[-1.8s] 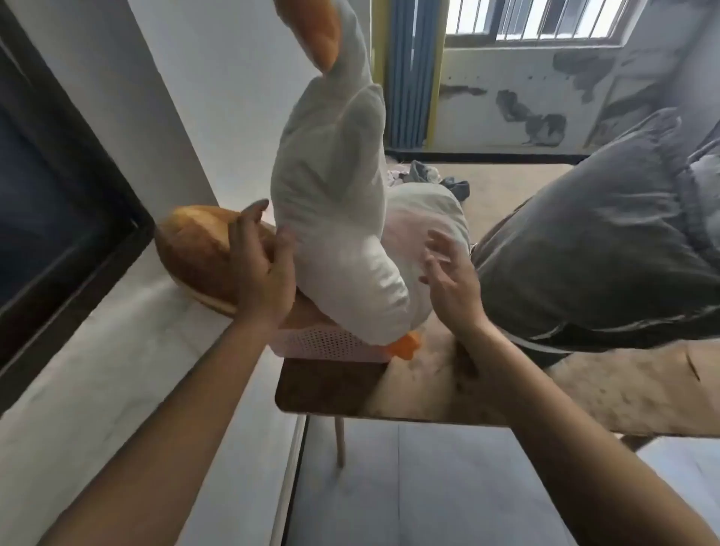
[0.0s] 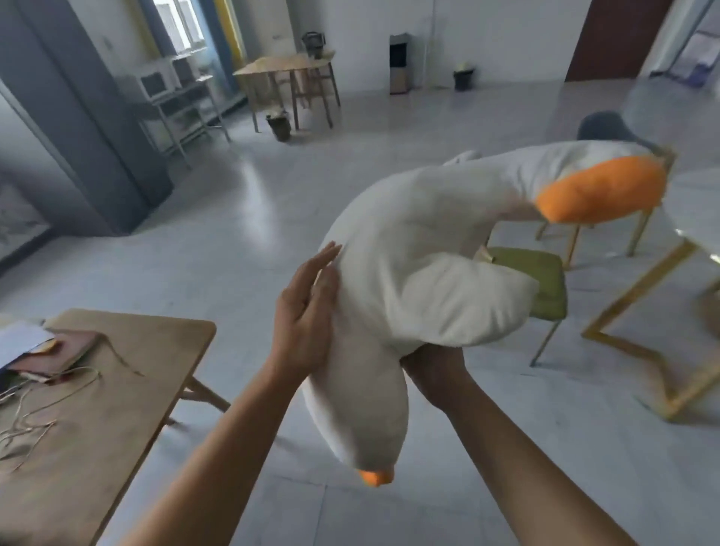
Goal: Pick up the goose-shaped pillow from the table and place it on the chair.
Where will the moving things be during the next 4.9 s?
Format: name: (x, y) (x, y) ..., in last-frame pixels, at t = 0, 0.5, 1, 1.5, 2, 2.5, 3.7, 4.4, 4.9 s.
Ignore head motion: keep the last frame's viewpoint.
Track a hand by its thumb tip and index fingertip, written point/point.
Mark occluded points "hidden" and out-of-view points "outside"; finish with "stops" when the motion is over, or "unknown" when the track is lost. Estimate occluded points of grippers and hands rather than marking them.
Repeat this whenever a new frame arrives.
white goose-shaped pillow: (399, 276) (415, 181) (474, 134) (502, 94) (584, 89) (634, 122) (613, 155) (610, 161) (607, 163)
left hand: (335, 265)/(346, 245) (399, 167)/(396, 164) (460, 121)/(462, 121) (487, 76)/(490, 81) (562, 72)/(566, 80) (617, 115)/(623, 115) (615, 147)/(625, 145) (605, 156)/(613, 152) (606, 157)/(614, 152)
right hand: (398, 335)/(400, 330) (427, 190)/(430, 175) (477, 133)/(488, 131) (504, 89)/(519, 92) (576, 82)/(598, 85) (631, 124)/(645, 119) (601, 166)/(613, 171) (609, 167)/(610, 176) (638, 159)/(648, 167)

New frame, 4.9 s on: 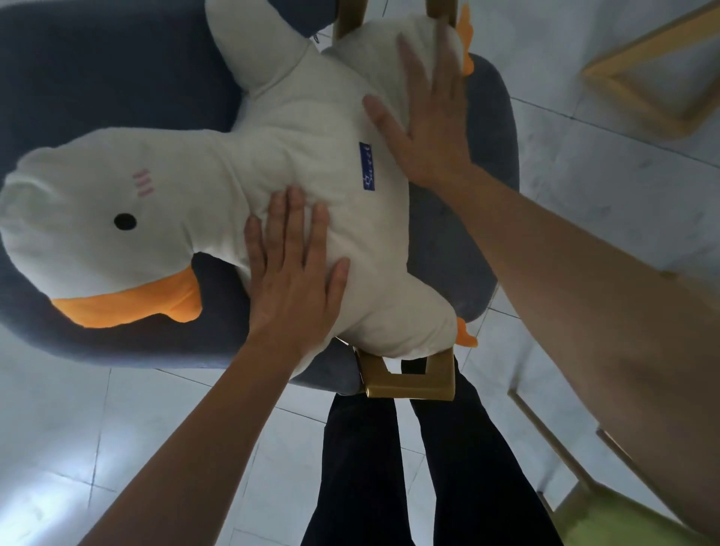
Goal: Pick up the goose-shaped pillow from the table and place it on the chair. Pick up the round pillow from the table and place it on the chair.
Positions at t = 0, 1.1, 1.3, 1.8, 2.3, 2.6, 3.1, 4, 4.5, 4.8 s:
white goose-shaped pillow: (304, 180) (305, 204) (399, 234) stops
left hand: (341, 252)/(312, 196) (320, 305)/(291, 259) (328, 374)/(312, 323) unknown
right hand: (371, 95)/(402, 54) (385, 308)/(400, 254) (454, 362)/(455, 301) unknown

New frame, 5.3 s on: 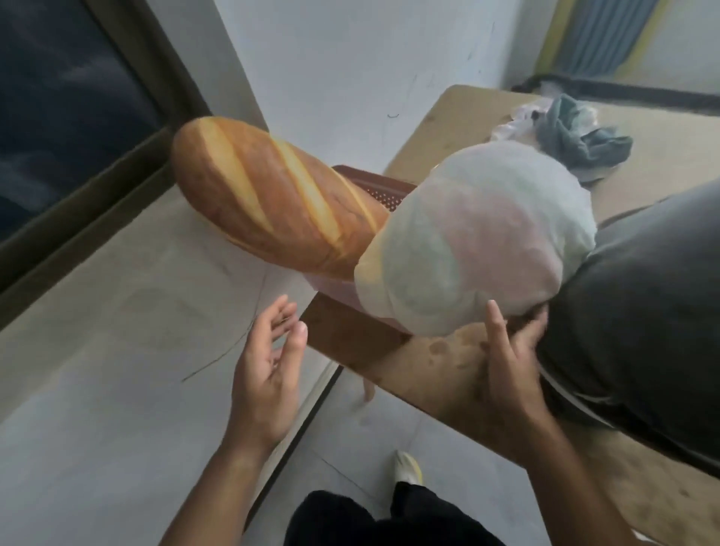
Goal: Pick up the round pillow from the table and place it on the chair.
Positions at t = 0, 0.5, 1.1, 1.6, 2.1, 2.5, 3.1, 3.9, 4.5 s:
round pink and white pillow: (478, 236) (460, 205) hidden hidden hidden hidden hidden hidden hidden
left hand: (300, 324)/(292, 295) (420, 182)/(433, 195) unknown
right hand: (492, 302)/(543, 284) (441, 226)/(516, 212) unknown

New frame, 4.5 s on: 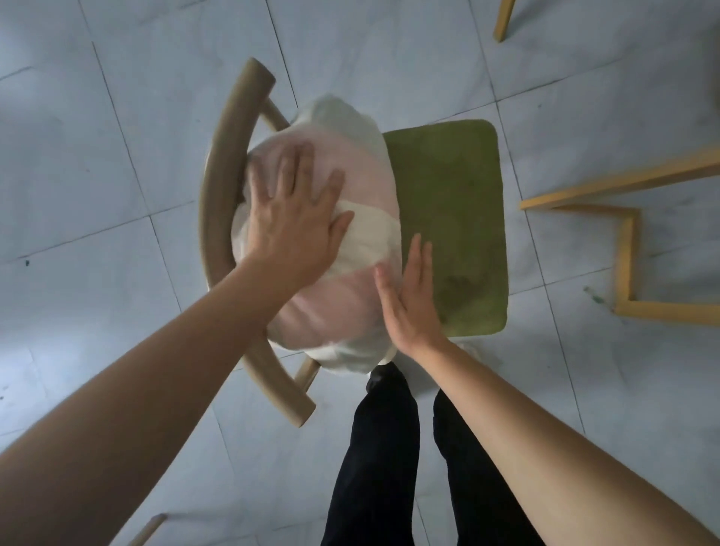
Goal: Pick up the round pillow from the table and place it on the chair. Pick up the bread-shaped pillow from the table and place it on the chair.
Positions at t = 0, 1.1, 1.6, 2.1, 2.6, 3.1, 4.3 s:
left hand: (345, 210)/(333, 167) (333, 335)/(313, 291) unknown
right hand: (376, 267)/(412, 236) (395, 320)/(406, 283) unknown

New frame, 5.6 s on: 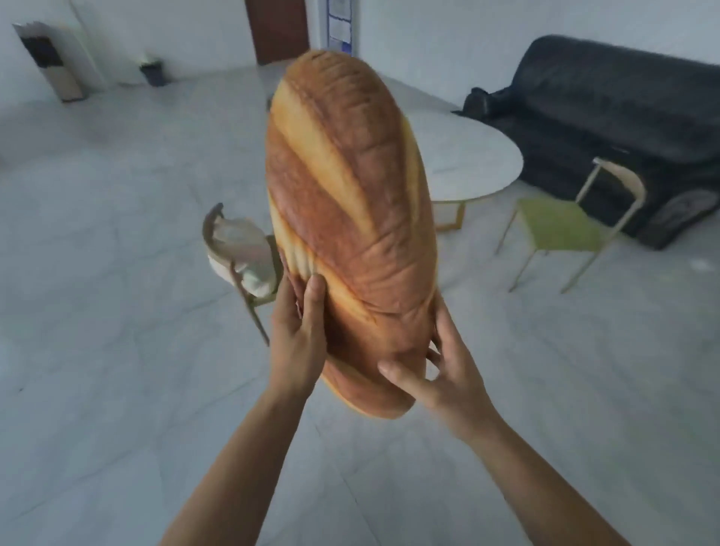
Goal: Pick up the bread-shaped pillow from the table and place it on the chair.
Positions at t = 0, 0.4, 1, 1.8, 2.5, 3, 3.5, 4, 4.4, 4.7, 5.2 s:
bread-shaped pillow: (354, 231) (582, 191) (616, 134) (623, 154) (588, 196) (587, 196) (586, 189) (582, 196) (585, 192) stops
left hand: (317, 273)/(322, 258) (554, 195)/(539, 175) (605, 134)/(572, 139) (608, 136)/(586, 163) (578, 191)/(564, 197) (591, 185)/(563, 196) (599, 202)/(559, 211) (594, 205)/(557, 211) (594, 201)/(559, 210) (569, 209)/(560, 216) (571, 192)/(556, 199)
right hand: (376, 362)/(416, 281) (553, 255)/(593, 241) (630, 149)/(654, 148) (644, 149)/(642, 157) (606, 202)/(615, 202) (612, 201)/(617, 205) (570, 181)/(569, 173) (550, 196)/(547, 189) (570, 190)/(566, 184) (571, 186)/(568, 180) (588, 224)/(575, 215)

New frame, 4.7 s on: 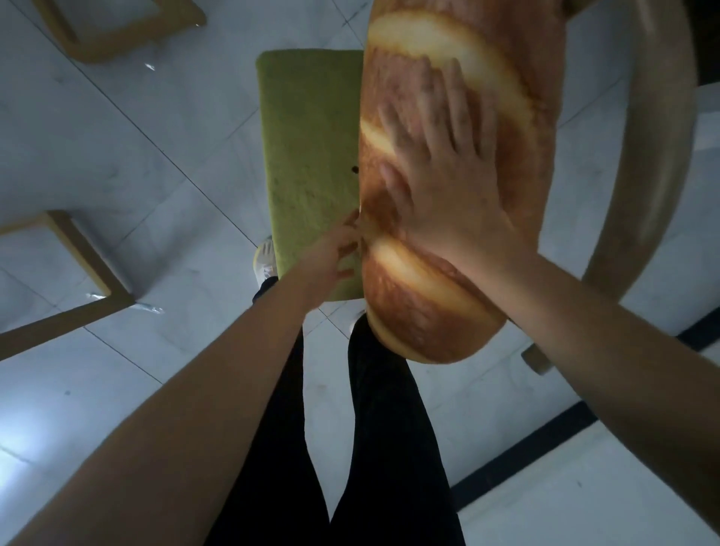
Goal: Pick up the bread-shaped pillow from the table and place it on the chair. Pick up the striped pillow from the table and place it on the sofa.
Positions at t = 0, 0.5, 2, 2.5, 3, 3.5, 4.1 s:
bread-shaped pillow: (456, 163) (457, 184) hidden hidden hidden hidden hidden
left hand: (372, 232)/(361, 212) (407, 140)/(373, 119) unknown
right hand: (386, 162)/(395, 94) (386, 333)/(372, 277) unknown

